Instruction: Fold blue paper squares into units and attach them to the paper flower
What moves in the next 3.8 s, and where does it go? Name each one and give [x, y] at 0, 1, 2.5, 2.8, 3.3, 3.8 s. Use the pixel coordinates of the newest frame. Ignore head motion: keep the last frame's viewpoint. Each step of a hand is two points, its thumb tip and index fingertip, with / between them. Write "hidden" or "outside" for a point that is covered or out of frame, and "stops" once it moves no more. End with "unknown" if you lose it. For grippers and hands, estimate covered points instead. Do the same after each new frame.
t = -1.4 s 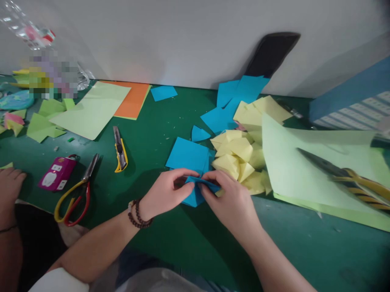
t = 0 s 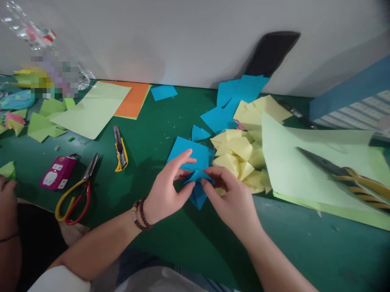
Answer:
left hand: [192, 182]/[192, 151] [191, 179]/[195, 172] [194, 177]/[199, 176] [195, 178]/[199, 176] [193, 178]/[197, 181] [193, 177]/[197, 175]

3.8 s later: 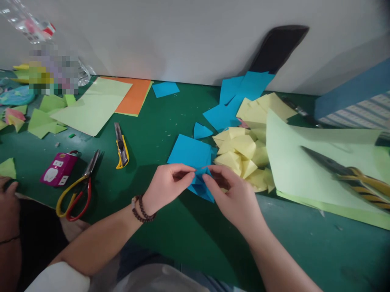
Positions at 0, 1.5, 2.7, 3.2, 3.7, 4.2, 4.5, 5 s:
folded blue paper unit: [200, 178] [213, 175] [200, 175] [201, 177] [199, 180] [194, 169] [202, 167] [199, 173]
left hand: [196, 175]/[199, 173] [210, 192]/[195, 177] [204, 181]/[199, 182] [204, 183]/[199, 180] [202, 177]/[197, 182] [192, 166]/[196, 171] [200, 173]/[198, 174] [191, 166]/[189, 175]
right hand: [205, 174]/[204, 172] [220, 181]/[215, 191] [205, 176]/[205, 157] [203, 174]/[202, 159] [204, 175]/[203, 159] [193, 185]/[206, 154] [206, 176]/[217, 150] [211, 173]/[215, 150]

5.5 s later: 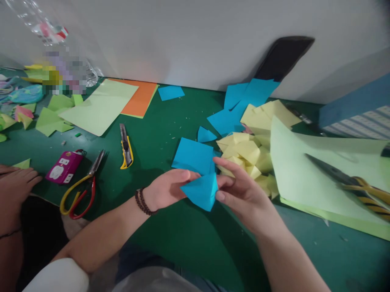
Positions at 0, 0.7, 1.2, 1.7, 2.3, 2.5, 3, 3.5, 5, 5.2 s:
folded blue paper unit: [203, 190] [207, 180] [208, 174] [210, 172] [211, 168] [211, 169] [212, 168] [215, 173] hidden [208, 132]
left hand: [191, 169]/[199, 180] [194, 170]/[200, 174] [202, 176]/[195, 181] [206, 177]/[201, 185] [205, 177]/[199, 182] [204, 175]/[202, 186] [208, 178]/[206, 194] [204, 185]/[199, 200] [168, 140]/[170, 153] [168, 140]/[170, 153]
right hand: [216, 190]/[214, 160] [221, 179]/[219, 159] [220, 176]/[218, 163] [218, 175]/[220, 161] [217, 175]/[222, 160] [219, 174]/[224, 160] [220, 176]/[225, 161] [217, 187]/[225, 159] unknown

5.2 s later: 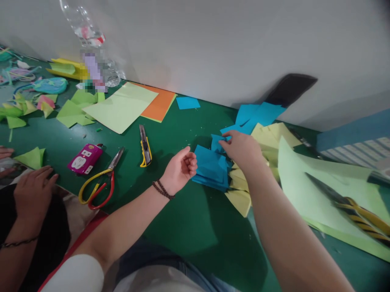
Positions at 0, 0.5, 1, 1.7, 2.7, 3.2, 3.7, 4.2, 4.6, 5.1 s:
blue paper square: [208, 162] [208, 162] [212, 163] [219, 178] [207, 230] stops
left hand: [192, 145]/[193, 156] [193, 145]/[191, 155] [209, 179]/[212, 177] [226, 198]/[217, 195] [199, 234]/[203, 230] [199, 234]/[206, 230] [205, 243]/[205, 230] [203, 242]/[204, 229] [202, 241]/[204, 230] [190, 226]/[203, 230]
right hand: [222, 141]/[224, 136] [220, 140]/[225, 138] [249, 159]/[248, 155] [238, 195]/[230, 190] [215, 225]/[209, 217] [215, 225]/[209, 215] [234, 248]/[230, 236] [214, 286]/[210, 257] [253, 273]/[252, 257] [210, 244]/[209, 250]

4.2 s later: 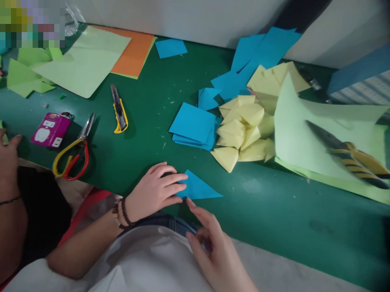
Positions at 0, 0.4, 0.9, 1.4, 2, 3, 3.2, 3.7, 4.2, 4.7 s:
blue paper square: [193, 187] [193, 188] [193, 188] [189, 187] [203, 192] [186, 183] stops
left hand: [184, 198]/[186, 188] [183, 197]/[186, 188] [171, 186]/[185, 189] [177, 197]/[184, 188] [186, 186]/[210, 181] [179, 198]/[173, 198] [176, 189]/[180, 184] [177, 185]/[186, 180] [178, 186]/[187, 179] [181, 191]/[186, 181]
right hand: [192, 231]/[190, 209] [229, 218]/[231, 206] [191, 199]/[191, 204] [182, 204]/[183, 196] [206, 206]/[207, 206] [201, 191]/[196, 183] [199, 185]/[193, 179] [201, 184]/[194, 179] [201, 183]/[194, 178] [202, 205]/[196, 196]

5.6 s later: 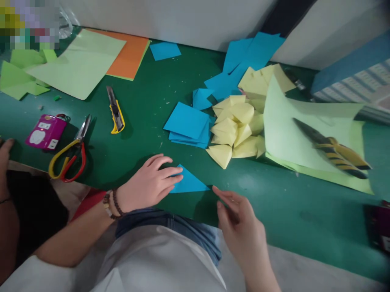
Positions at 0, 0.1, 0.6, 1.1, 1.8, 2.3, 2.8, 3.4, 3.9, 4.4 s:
blue paper square: [185, 182] [186, 182] [183, 182] [179, 179] [194, 179] [194, 188] [187, 189] [185, 178] stops
left hand: [174, 184]/[183, 179] [171, 182]/[183, 181] [168, 180]/[182, 181] [166, 179]/[175, 182] [172, 183]/[188, 169] [178, 178]/[186, 174] [167, 187]/[169, 197] [173, 181]/[178, 171] [174, 180]/[179, 175] [174, 180]/[178, 174]
right hand: [218, 202]/[219, 195] [219, 198]/[219, 191] [184, 189]/[185, 192] [159, 188]/[169, 181] [199, 190]/[207, 188] [203, 196]/[206, 194] [211, 198]/[203, 195] [197, 179]/[199, 175] [195, 175]/[193, 171] [195, 175]/[193, 170]

